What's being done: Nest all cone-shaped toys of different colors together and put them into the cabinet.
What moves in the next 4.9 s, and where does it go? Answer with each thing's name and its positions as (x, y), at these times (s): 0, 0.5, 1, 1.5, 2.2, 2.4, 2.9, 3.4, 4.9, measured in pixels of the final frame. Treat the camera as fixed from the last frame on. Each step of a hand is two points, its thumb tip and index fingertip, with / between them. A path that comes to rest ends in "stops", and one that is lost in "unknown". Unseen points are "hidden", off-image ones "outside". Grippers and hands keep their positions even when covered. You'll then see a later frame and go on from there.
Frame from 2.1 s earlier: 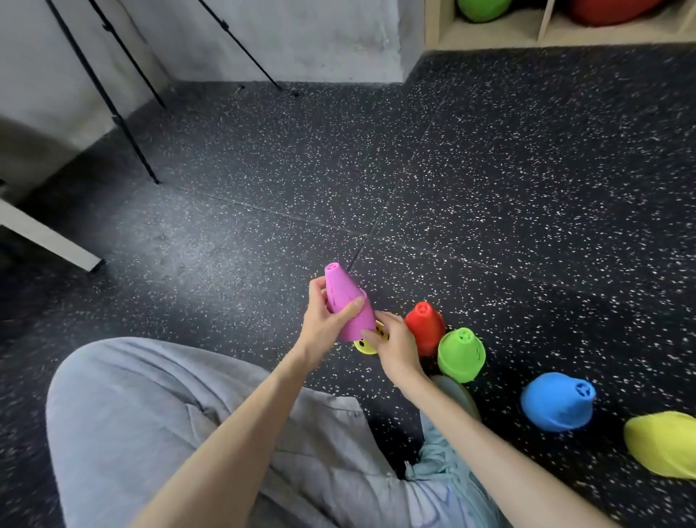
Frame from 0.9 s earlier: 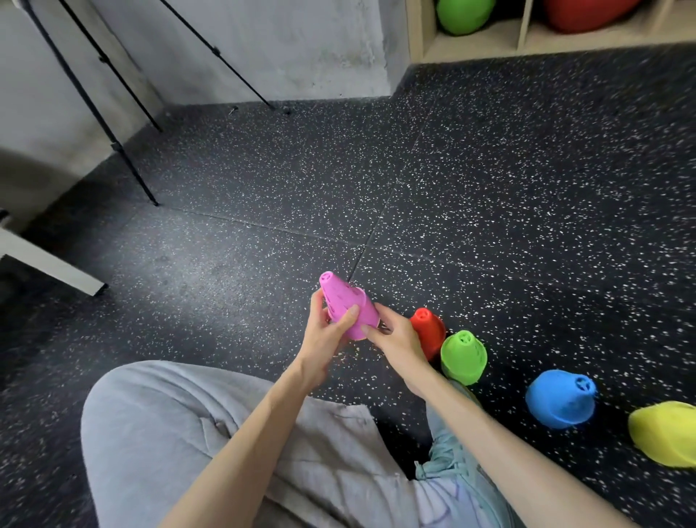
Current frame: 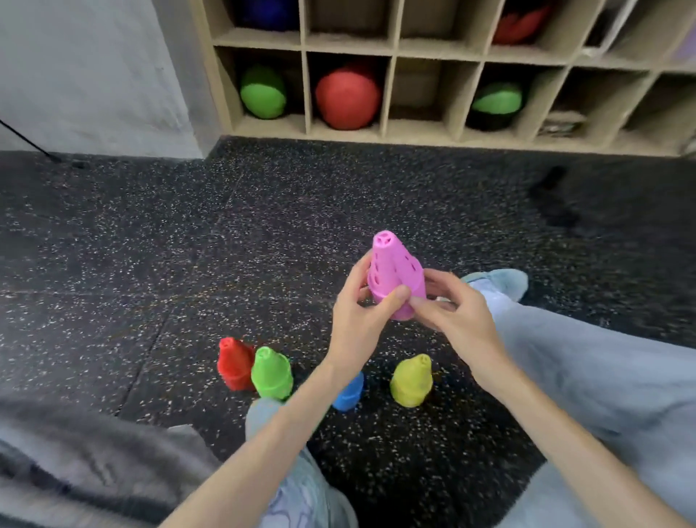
pink cone stack: (395, 275) (433, 336) (424, 364) (451, 357) (461, 305) (427, 296) (360, 320) (397, 329) (310, 257)
yellow cone stack: (412, 381) (412, 381) (412, 381) (411, 377) (406, 324) (376, 320) (343, 357) (367, 360) (294, 300)
blue cone stack: (349, 392) (349, 392) (349, 392) (349, 392) (349, 392) (349, 392) (349, 392) (348, 381) (275, 325)
left hand: (404, 287)/(385, 253) (445, 349)/(429, 316) (432, 379)/(408, 342) (438, 389)/(420, 356) (420, 340)/(406, 306) (393, 338)/(375, 305) (350, 371)/(334, 338) (356, 378)/(344, 348) (299, 332)/(273, 295)
right hand: (407, 297)/(414, 273) (447, 346)/(447, 332) (432, 354)/(426, 338) (468, 351)/(466, 331) (485, 299)/(498, 269) (448, 290)/(459, 257) (361, 310)/(364, 279) (409, 315)/(409, 292) (308, 274)/(319, 201)

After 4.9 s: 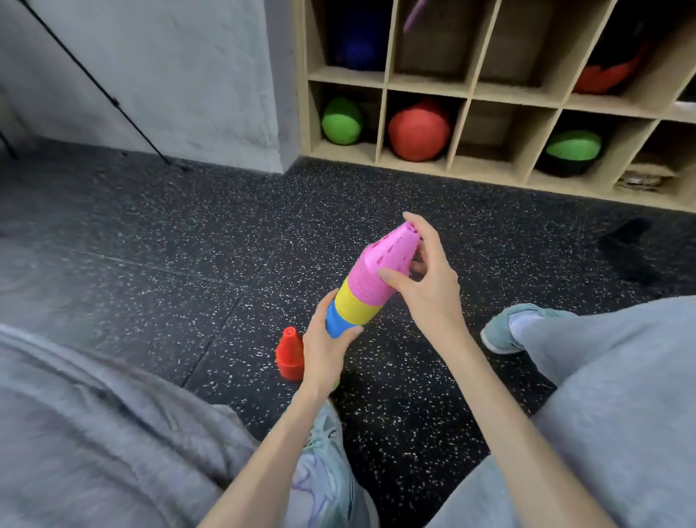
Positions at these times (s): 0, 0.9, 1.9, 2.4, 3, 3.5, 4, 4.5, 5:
pink cone stack: (383, 265) (382, 303) (434, 325) (439, 261) (320, 250) (358, 268) (400, 287) (418, 266) (493, 180)
yellow cone stack: (357, 303) (353, 334) (389, 339) (388, 288) (303, 296) (329, 304) (361, 311) (373, 290) (389, 209)
blue cone stack: (338, 321) (335, 351) (362, 349) (360, 305) (293, 320) (315, 327) (338, 329) (346, 306) (338, 223)
green cone stack: (324, 366) (324, 366) (339, 355) (340, 318) (281, 337) (300, 344) (315, 343) (322, 318) (297, 234)
red cone stack: (290, 355) (290, 355) (290, 355) (290, 355) (290, 355) (290, 355) (298, 350) (306, 325) (262, 243)
left hand: (358, 332)/(341, 295) (352, 360)/(337, 333) (366, 370)/(349, 332) (366, 324)/(342, 285) (306, 333)/(282, 312) (318, 349)/(298, 330) (333, 360)/(301, 331) (342, 336)/(310, 307) (324, 268)/(283, 207)
right hand: (383, 277)/(404, 215) (386, 302)/(400, 267) (440, 321)/(461, 299) (451, 259)/(480, 226) (320, 247)/(331, 203) (362, 264)/(373, 230) (388, 291)/(430, 251) (412, 276)/(459, 234) (472, 215)/(617, 121)

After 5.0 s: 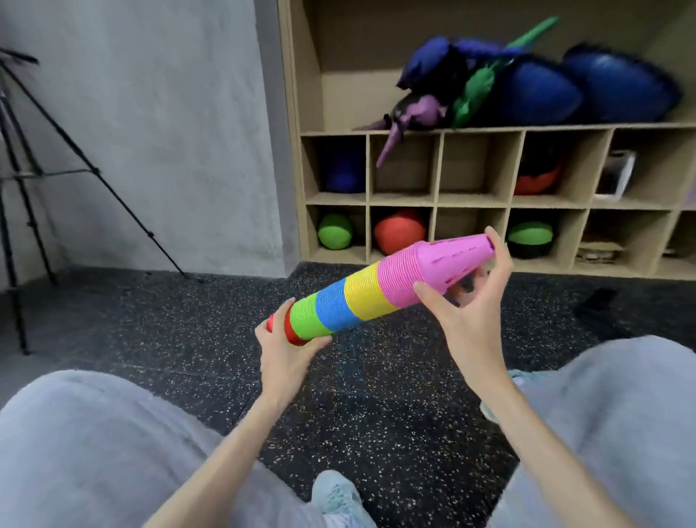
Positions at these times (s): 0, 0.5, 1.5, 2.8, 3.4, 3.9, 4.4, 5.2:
pink cone stack: (432, 268) (536, 51) (387, 163) outside outside (346, 35) (341, 69) (331, 82)
yellow cone stack: (370, 292) (399, 110) (345, 173) outside outside (336, 43) (335, 81) (331, 95)
blue cone stack: (337, 306) (332, 137) (321, 176) outside outside (330, 46) (332, 85) (331, 100)
green cone stack: (309, 317) (275, 156) (299, 177) outside outside (324, 47) (328, 88) (331, 104)
red cone stack: (285, 324) (210, 152) (283, 172) outside outside (319, 54) (325, 90) (332, 106)
left hand: (330, 342)/(297, 299) (310, 194)/(262, 130) (307, 204)/(290, 173) outside (347, 15)/(328, 24) (335, 74)/(323, 77) (336, 107)/(327, 108) (336, 119)/(326, 115)
right hand: (417, 289)/(478, 233) (502, 67)/outside (375, 171)/(408, 142) outside outside (341, 24)/outside (337, 63)/(340, 42) (331, 80)/(331, 65)

